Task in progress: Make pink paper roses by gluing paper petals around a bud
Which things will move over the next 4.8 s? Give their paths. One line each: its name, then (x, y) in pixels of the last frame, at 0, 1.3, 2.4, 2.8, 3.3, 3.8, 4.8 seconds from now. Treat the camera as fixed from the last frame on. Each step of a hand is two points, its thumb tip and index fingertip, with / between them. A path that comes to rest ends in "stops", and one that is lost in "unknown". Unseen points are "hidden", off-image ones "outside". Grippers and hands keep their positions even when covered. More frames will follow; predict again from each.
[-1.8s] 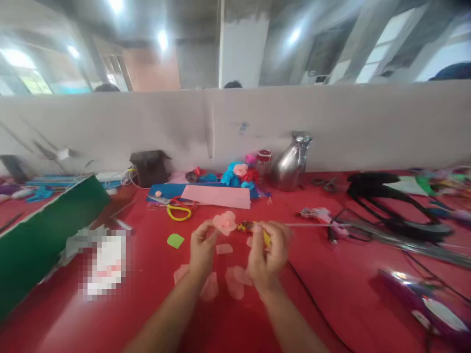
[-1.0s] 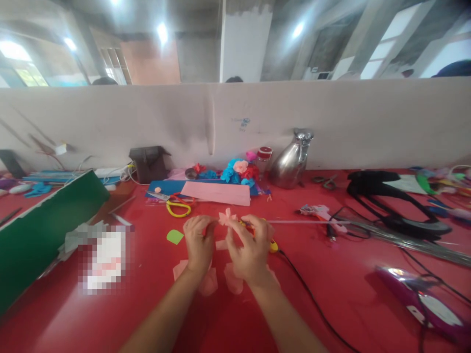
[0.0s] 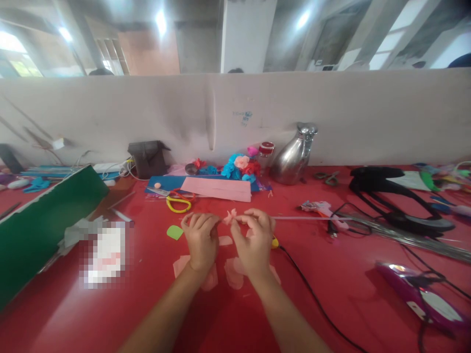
pink paper rose: (231, 217) (232, 233) (234, 236) (232, 230) (236, 239) (236, 237) (215, 201)
yellow hot glue gun: (274, 238) (274, 238) (274, 238) (274, 238) (274, 238) (274, 238) (256, 220)
left hand: (214, 222)/(223, 221) (230, 237)/(230, 233) (231, 238)/(230, 236) (229, 232)/(228, 231) (233, 239)/(230, 238) (231, 238)/(229, 237) (215, 212)/(213, 212)
right hand: (235, 218)/(235, 220) (236, 219)/(234, 224) (233, 221)/(232, 228) (248, 213)/(244, 221) (238, 215)/(230, 228) (237, 223)/(232, 221) (258, 221)/(263, 224)

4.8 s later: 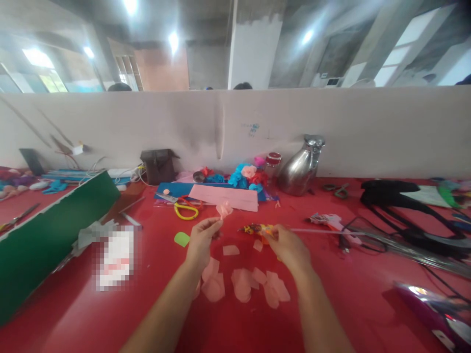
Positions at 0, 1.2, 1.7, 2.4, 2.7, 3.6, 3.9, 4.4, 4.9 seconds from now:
pink paper rose: (224, 210) (222, 205) (222, 208) (223, 209) (223, 210) (223, 210) (224, 211) (222, 211) (213, 200)
yellow hot glue gun: (263, 231) (277, 213) (273, 218) (249, 226) (248, 227) (248, 228) (246, 229) (247, 228) (264, 229)
left hand: (224, 221)/(221, 221) (220, 220)/(218, 216) (220, 224)/(219, 218) (221, 224)/(220, 219) (220, 224)/(219, 219) (221, 225)/(220, 220) (220, 226)/(220, 220) (220, 225)/(219, 219) (214, 216)/(211, 211)
right hand: (266, 232)/(271, 236) (268, 226)/(272, 216) (260, 223)/(255, 222) (243, 231)/(244, 230) (242, 233)/(245, 231) (241, 231)/(245, 231) (240, 231)/(245, 233) (240, 232)/(243, 232) (257, 224)/(261, 239)

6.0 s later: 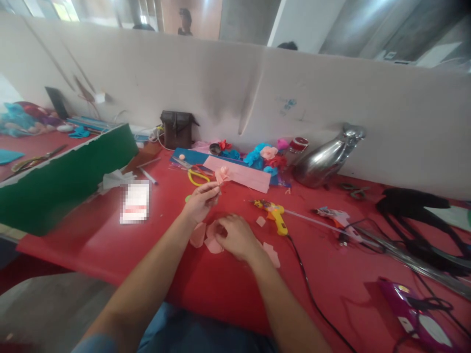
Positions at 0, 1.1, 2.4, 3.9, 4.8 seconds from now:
pink paper rose: (223, 175) (225, 173) (247, 197) stops
pink paper petal: (213, 230) (212, 230) (244, 204) stops
left hand: (219, 190)/(218, 185) (221, 190)/(219, 186) (236, 206)/(240, 203) (238, 200)/(239, 205) (241, 204)/(239, 206)
right hand: (218, 232)/(216, 231) (216, 238)/(219, 240) (247, 204)/(246, 206) (263, 209)/(261, 208) (250, 207)/(252, 203)

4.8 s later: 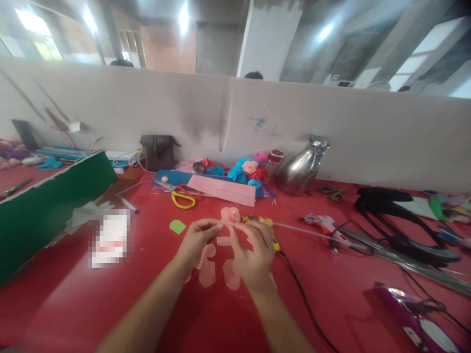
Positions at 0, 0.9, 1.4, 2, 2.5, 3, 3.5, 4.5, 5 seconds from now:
pink paper rose: (231, 215) (227, 212) (224, 209) (227, 212) (231, 214) (225, 220) (224, 224) (226, 219) (226, 221)
pink paper petal: (227, 222) (227, 224) (228, 228) (227, 224) (229, 222) (221, 229) (215, 229) stops
right hand: (234, 228)/(235, 224) (238, 229)/(235, 227) (242, 227)/(237, 224) (232, 229)/(234, 221) (235, 226)/(236, 226) (227, 233)/(226, 226) (222, 233)/(220, 226) (227, 229)/(226, 225) (226, 229)/(224, 228)

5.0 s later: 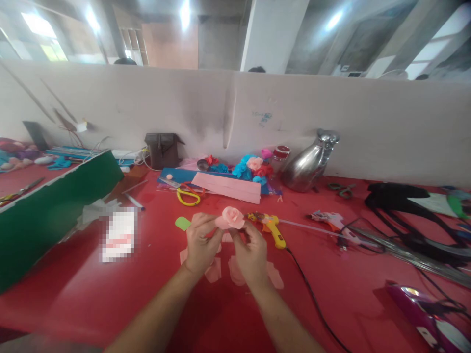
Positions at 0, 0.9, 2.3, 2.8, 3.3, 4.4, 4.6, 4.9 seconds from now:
pink paper rose: (232, 218) (233, 217) (227, 208) (175, 188) (164, 182) (186, 189) (188, 189) (191, 191)
yellow-handled scissors: (183, 194) (183, 194) (183, 194) (183, 194) (180, 196) (221, 248) (222, 247) (221, 244)
pink paper petal: (222, 223) (223, 221) (226, 221) (199, 204) (175, 189) (178, 193) (180, 192) (185, 194)
left hand: (225, 226)/(231, 223) (232, 229)/(232, 224) (228, 222)/(228, 220) (177, 197)/(177, 199) (166, 194)/(168, 193) (186, 201)/(185, 200) (187, 202)/(187, 201) (191, 204)/(189, 202)
right hand: (232, 226)/(230, 225) (233, 226)/(231, 223) (229, 225)/(234, 222) (198, 207)/(193, 204) (182, 195)/(185, 182) (239, 255)/(222, 253) (240, 252)/(223, 249) (260, 274)/(241, 257)

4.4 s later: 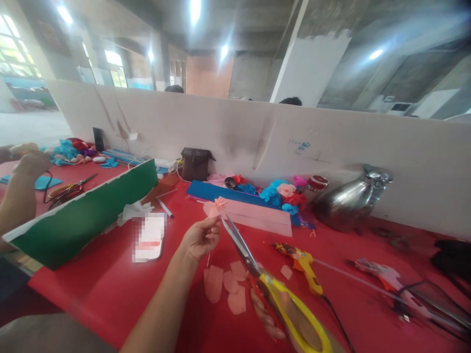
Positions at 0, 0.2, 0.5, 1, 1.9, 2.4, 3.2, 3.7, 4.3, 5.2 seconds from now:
pink paper rose: (218, 207) (220, 207) (223, 210) (225, 210) (232, 214) stops
pink paper petal: (210, 210) (213, 209) (217, 212) (221, 212) hidden hidden hidden hidden hidden hidden
left hand: (216, 219)/(216, 217) (218, 220)/(218, 219) (222, 223)/(220, 221) (222, 223)/(221, 223) (230, 229)/(230, 228) (232, 229)/(233, 228) (233, 230)/(233, 229) (233, 229)/(235, 228) (233, 229)/(235, 229) (235, 225)/(233, 224)
right hand: (275, 293)/(250, 285) (275, 290)/(251, 280) (299, 323)/(272, 295) (274, 296)/(262, 284) unknown

